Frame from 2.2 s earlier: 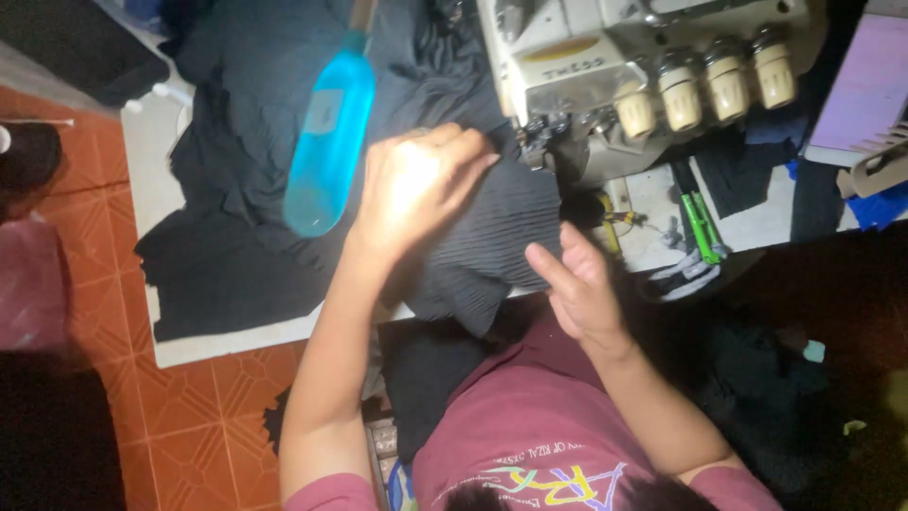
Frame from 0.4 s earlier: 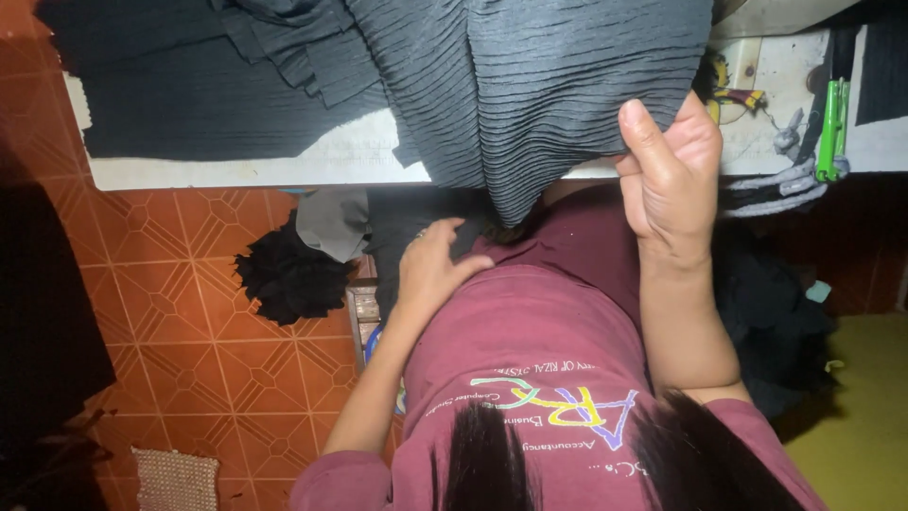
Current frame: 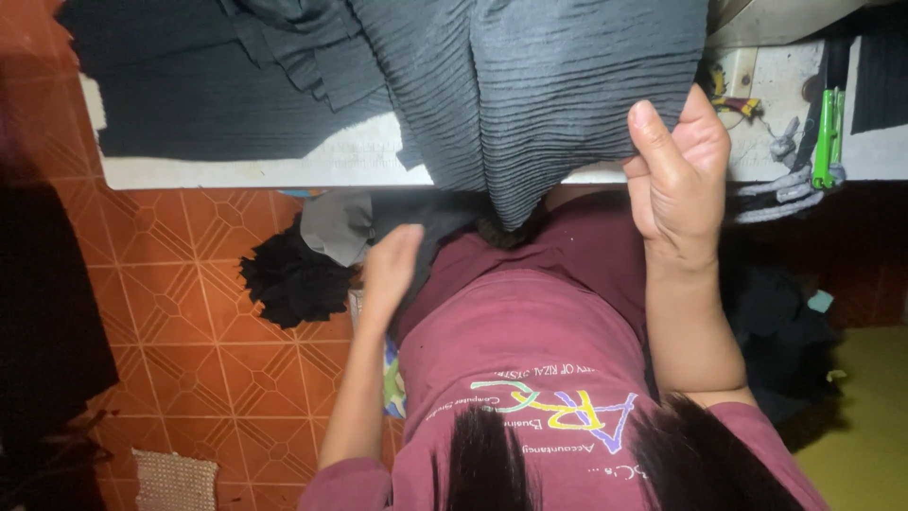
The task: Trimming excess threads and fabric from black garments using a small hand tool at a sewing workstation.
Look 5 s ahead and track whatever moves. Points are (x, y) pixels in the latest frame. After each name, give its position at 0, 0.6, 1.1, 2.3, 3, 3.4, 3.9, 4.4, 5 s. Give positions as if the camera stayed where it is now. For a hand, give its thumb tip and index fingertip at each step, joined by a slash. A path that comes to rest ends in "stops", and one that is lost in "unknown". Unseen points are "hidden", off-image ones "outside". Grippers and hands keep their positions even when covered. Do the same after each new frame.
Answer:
heap of black pleated garments: (532, 92) outside outside outside outside outside outside (536, 17) (536, 17)
small black fabric piece: (433, 227) hidden hidden hidden outside hidden hidden hidden hidden
stack of black fabric panels: (191, 99) (191, 99) (191, 99) (191, 99) (191, 99) (191, 99) (191, 99) (139, 96) (171, 135)
left hand: (414, 233)/(418, 232) (651, 137)/(617, 123) outside outside outside (671, 17)/outside outside (268, 158)/(259, 154) (285, 238)/(278, 241)
right hand: (638, 106)/(646, 64) (761, 74)/(658, 54) (733, 82)/(652, 74) (614, 169)/(657, 123) (630, 126)/(653, 76) (668, 78)/(674, 30) (673, 77)/(683, 20) (504, 199)/(485, 188) (377, 168)/(355, 202)

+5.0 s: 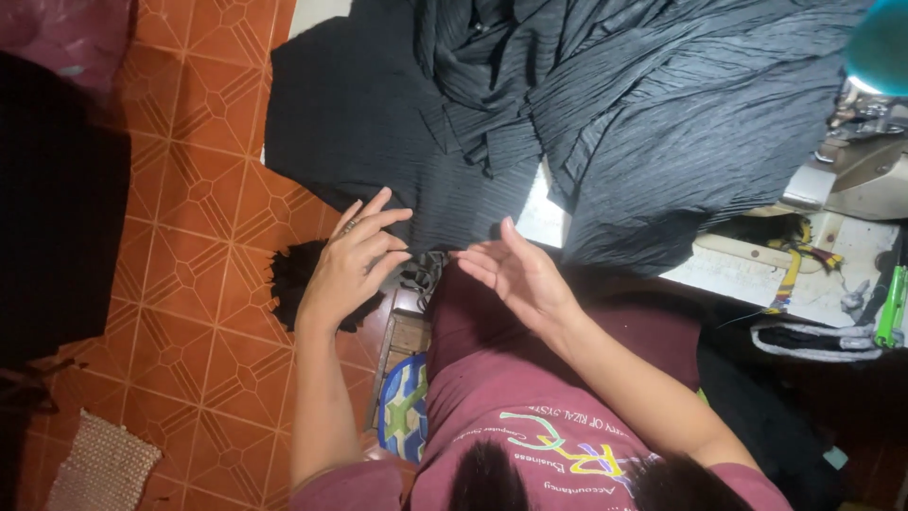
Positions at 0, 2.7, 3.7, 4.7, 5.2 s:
stack of black fabric panels: (376, 149) (370, 263) (447, 368) (473, 295) (468, 296)
left hand: (411, 254)/(401, 255) (420, 333)/(430, 294) (417, 400)/(422, 385) (445, 277)/(436, 256) (419, 363)/(443, 348)
right hand: (507, 220)/(476, 242) (442, 277)/(436, 265) (477, 369)/(476, 382) (553, 283)/(548, 269) (544, 257)/(527, 270)

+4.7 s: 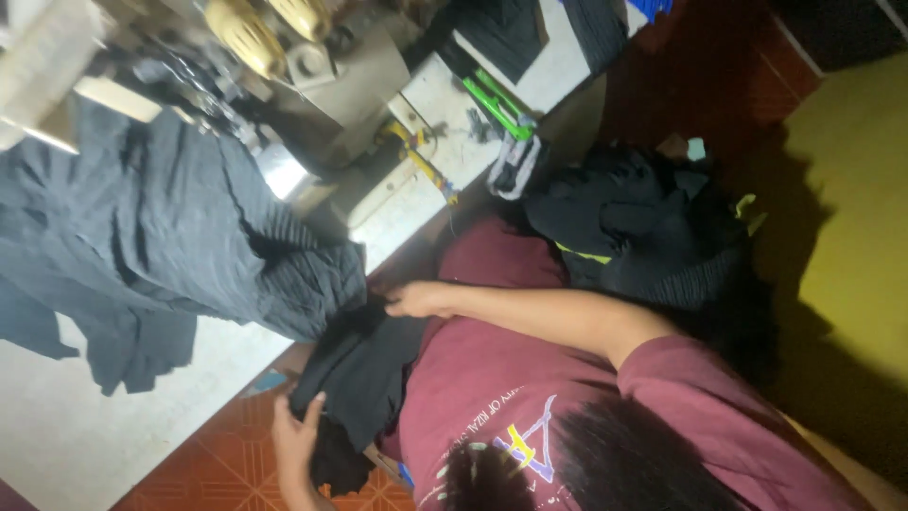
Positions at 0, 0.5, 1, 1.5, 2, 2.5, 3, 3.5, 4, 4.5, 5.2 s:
green-handled thread snips: (497, 102) (497, 102) (497, 102) (497, 102) (497, 102) (497, 102) (497, 102) (479, 105) (492, 170) (246, 186) (516, 169)
heap of black pleated garments: (170, 234) (170, 234) (170, 234) (170, 234) (170, 234) (170, 234) (170, 234) (134, 240) (141, 248) (113, 272) (166, 269)
stack of black fabric panels: (362, 372) (357, 380) (373, 380) (367, 364) (367, 364) (367, 364) (367, 364) (367, 364) (367, 364) (368, 358) (370, 348)
long black fabric panel: hidden hidden outside outside outside outside (6, 411) stops
left hand: (318, 399)/(299, 390) (371, 474)/(374, 442) (344, 420)/(336, 415) (143, 383)/(86, 375) outside outside (101, 370)/(88, 343) (187, 194)/(115, 157) (171, 172)/(98, 168) (150, 265)/(121, 246) (361, 399)/(319, 386)
right hand: (381, 310)/(377, 297) (351, 304)/(355, 325) (382, 308)/(376, 319) (376, 294)/(351, 283) (409, 240)/(391, 232) (408, 238)/(393, 229) (565, 87)/(556, 75) (464, 129)/(471, 93) (463, 195)/(447, 147) (226, 220)/(199, 194) (487, 196)/(483, 160)

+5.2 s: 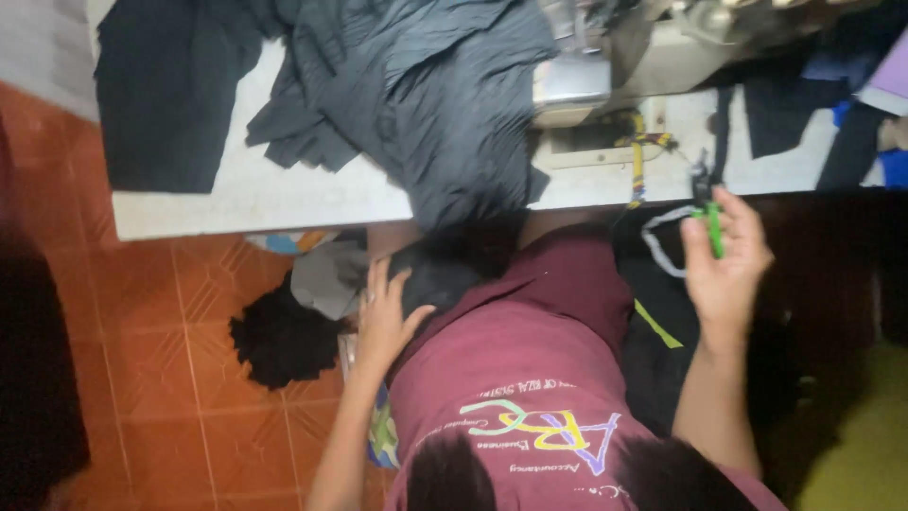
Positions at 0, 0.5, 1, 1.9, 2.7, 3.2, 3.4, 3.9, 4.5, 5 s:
green-handled thread snips: (711, 220) (767, 230) (791, 239) (770, 228) (771, 234) (725, 243) (686, 225) (640, 261) (464, 234) (498, 181)
heap of black pleated garments: (411, 106) (411, 106) (411, 106) (411, 106) (411, 106) (411, 106) (388, 80) (401, 88) (408, 111) (398, 82)
stack of black fabric panels: (440, 277) (571, 286) outside outside outside outside hidden hidden hidden hidden
white smartphone: (882, 78) (882, 78) (882, 78) (882, 78) outside outside outside outside hidden hidden
left hand: (427, 307)/(403, 272) (595, 254)/(628, 252) outside outside outside (753, 248)/(760, 239) (586, 115)/(547, 46) (465, 228)/(461, 219) (392, 315)/(401, 315) (450, 294)/(416, 273)
right hand: (692, 221)/(716, 192) (759, 237)/(788, 208) (794, 248)/(822, 220) (773, 235)/(794, 206) (774, 234)/(788, 205) (728, 230)/(712, 215) (704, 228)/(697, 218) (607, 258)/(625, 232) (458, 250)/(473, 230) (457, 187)/(491, 188)

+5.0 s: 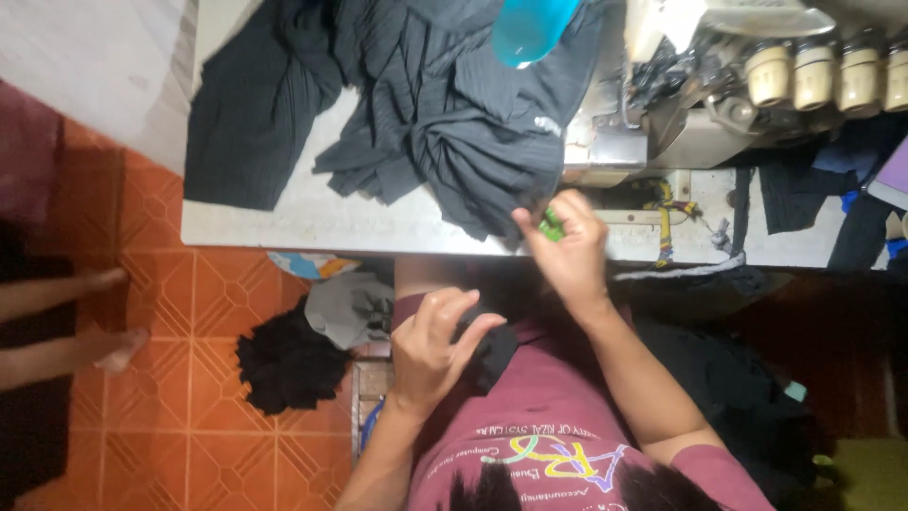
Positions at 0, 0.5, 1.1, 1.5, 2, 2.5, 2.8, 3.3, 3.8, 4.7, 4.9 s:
green-handled thread snips: (548, 223) (553, 274) (528, 222) (491, 366) (478, 279) (497, 214) (500, 272) (523, 249) (517, 242) (547, 351) (523, 290)
heap of black pleated garments: (461, 128) (447, 180) (439, 130) (453, 170) (427, 150) (433, 131) (437, 125) (437, 163) (429, 140) (436, 173) (438, 184)
left hand: (499, 318)/(474, 294) (458, 320)/(474, 301) (482, 364)/(448, 358) (490, 371)/(463, 318) (446, 357)/(448, 339) (369, 361)/(389, 362) (468, 356)/(425, 310) (446, 351)/(445, 340) (444, 363)/(415, 368) (455, 361)/(469, 331) (447, 367)/(469, 340)
right hand: (512, 223)/(543, 228) (528, 286)/(547, 248) (491, 233)/(530, 201) (499, 353)/(495, 351) (475, 284)/(486, 264) (470, 219)/(513, 178) (505, 268)/(497, 261) (510, 258)/(525, 232) (484, 245)/(510, 213) (613, 433)/(516, 325) (511, 305)/(523, 267)

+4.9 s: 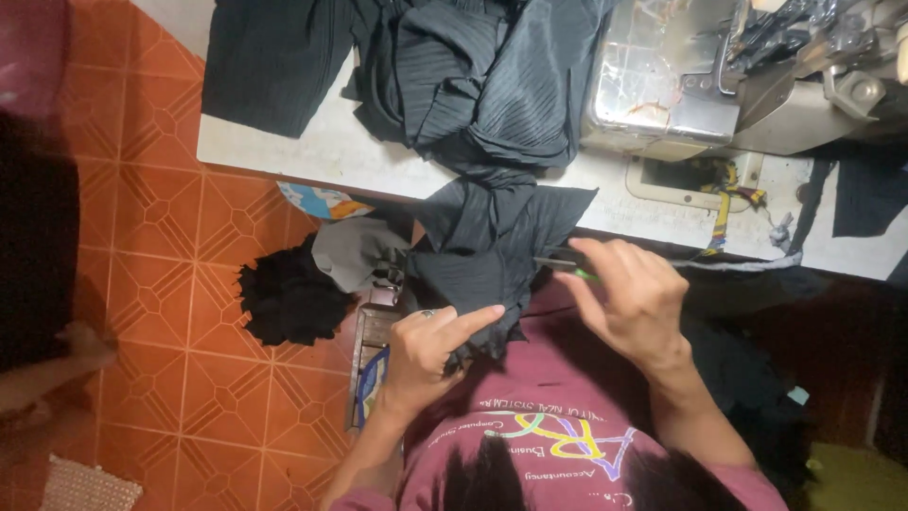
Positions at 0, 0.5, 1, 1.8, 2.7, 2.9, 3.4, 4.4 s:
green-handled thread snips: (570, 265) (512, 241) (482, 360) (471, 138) (590, 190) (556, 211) (524, 259) (560, 335)
heap of black pleated garments: (482, 135) (470, 123) (479, 143) (424, 113) (444, 171) (455, 157) (480, 162) (486, 167)
left hand: (475, 335)/(505, 311) (479, 346)/(477, 338) (477, 345)/(471, 293) (405, 315)/(405, 285) (395, 347)/(398, 305) (425, 320)/(438, 286) (427, 331)/(454, 307) (499, 301)/(506, 289)
right hand: (554, 280)/(574, 239) (505, 239)/(515, 210) (501, 316)/(472, 317) (511, 135)/(478, 44) (579, 171)/(548, 138) (575, 209)/(565, 143) (523, 266)/(534, 234) (522, 309)/(530, 284)

